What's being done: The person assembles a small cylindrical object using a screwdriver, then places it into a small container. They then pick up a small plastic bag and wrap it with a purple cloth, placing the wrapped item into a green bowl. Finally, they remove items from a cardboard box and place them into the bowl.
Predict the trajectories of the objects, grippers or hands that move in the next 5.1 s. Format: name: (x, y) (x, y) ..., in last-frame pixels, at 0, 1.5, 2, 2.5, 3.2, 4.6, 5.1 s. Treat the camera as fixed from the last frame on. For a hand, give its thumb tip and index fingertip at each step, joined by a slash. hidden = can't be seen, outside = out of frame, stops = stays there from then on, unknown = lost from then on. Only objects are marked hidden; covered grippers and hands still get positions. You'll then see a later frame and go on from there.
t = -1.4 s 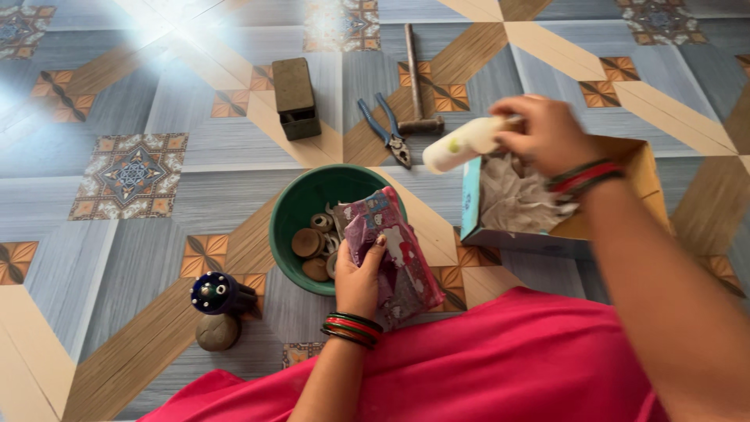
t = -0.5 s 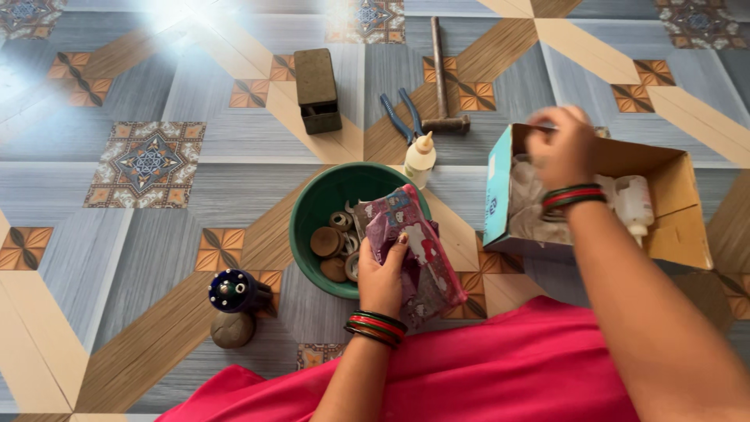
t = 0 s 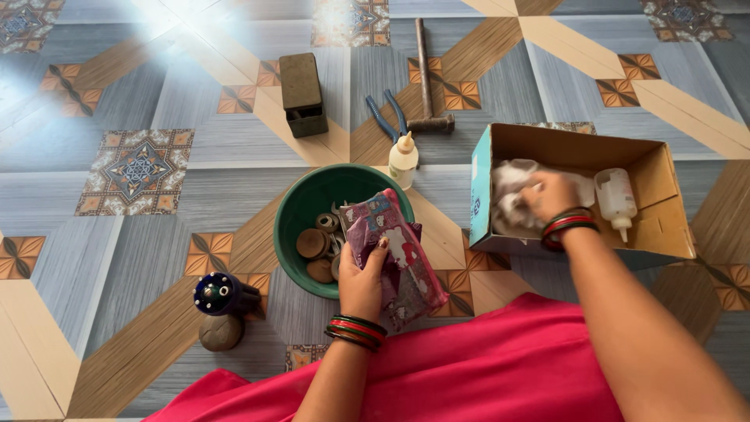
white cloth: (519, 193) (230, 77) (271, 163) stops
flat dark metal blades: hidden hidden hidden hidden hidden (556, 150) (437, 153)
pink cartoon-print plastic pouch: (395, 256) (402, 276) (403, 258) (395, 257) (394, 256) (392, 254) (394, 248)
right hand: (527, 193)/(528, 186) (270, 50)/(261, 14) (321, 146)/(317, 134) (507, 207)/(515, 205) (506, 220)/(513, 217) (581, 147)/(561, 156) (450, 153)/(444, 150)

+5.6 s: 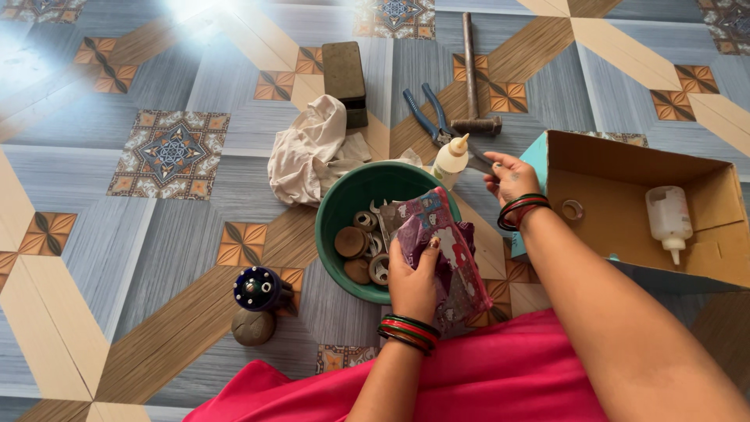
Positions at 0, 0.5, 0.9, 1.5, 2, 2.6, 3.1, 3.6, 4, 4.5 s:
flat dark metal blades: (478, 161) (467, 168) stops
small brown tape roll: (572, 210) (572, 210) (572, 210) (567, 210) (532, 206) (477, 199) (467, 194) stops
translucent squeeze bottle: (669, 217) (669, 217) (669, 217) (669, 217) (669, 217) (669, 217) (669, 217) (645, 213) (653, 162) (473, 194)
pink cartoon-print plastic pouch: (438, 254) (441, 253) (435, 253) (436, 256) (437, 255) (437, 254) (434, 253) (435, 253) (434, 252) (411, 251)
purple patterned cloth: (412, 238) (415, 237) (410, 236) (404, 242) (401, 242) (400, 240) (400, 238) (399, 239) (398, 237) (368, 245)
left hand: (435, 241)/(424, 229) (437, 242)/(426, 228) (432, 242)/(421, 230) (426, 246)/(416, 235) (422, 244)/(415, 234) (420, 243)/(413, 235) (422, 243)/(414, 235) (421, 245)/(413, 234) (419, 242)/(411, 231) (386, 241)/(381, 231)
right hand: (493, 164)/(484, 156) (481, 170)/(491, 155) (502, 160)/(495, 149) (558, 231)/(571, 196) (560, 218)/(583, 200) (470, 208)/(483, 185) (622, 167)/(626, 155) (640, 226)/(686, 210) (635, 185)/(672, 181) (474, 210)/(498, 201)

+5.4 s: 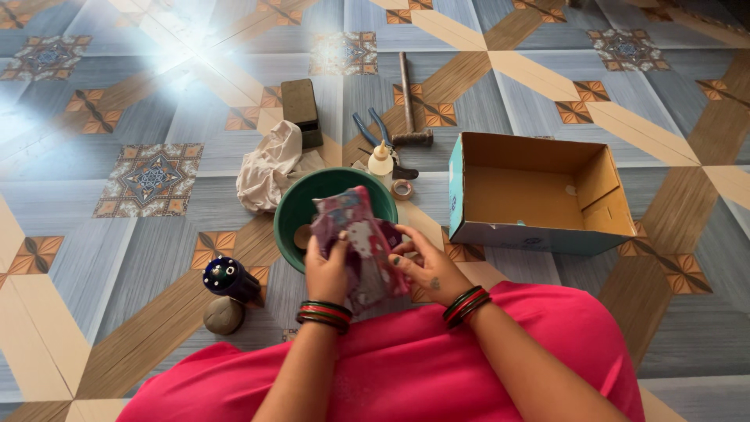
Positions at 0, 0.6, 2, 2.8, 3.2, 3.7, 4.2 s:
pink cartoon-print plastic pouch: (361, 244) (353, 231) stops
purple patterned cloth: (327, 234) (291, 223) (486, 228) (609, 209) (588, 235) (565, 234) (527, 245)
turquoise cardboard shoebox: (538, 192) (538, 192) (538, 192) (530, 181) (549, 179) (589, 167) (519, 184)
left hand: (343, 237)/(340, 230) (304, 228)/(289, 217) (459, 222)/(461, 204) (432, 215)/(427, 212) (436, 205)/(446, 164) (458, 226)/(455, 196) (441, 223)/(445, 217)
right hand: (396, 260)/(399, 231) (405, 257)/(399, 244) (505, 226)/(501, 197) (640, 208)/(633, 199) (658, 205)/(626, 190) (596, 215)/(588, 189) (538, 221)/(529, 211)

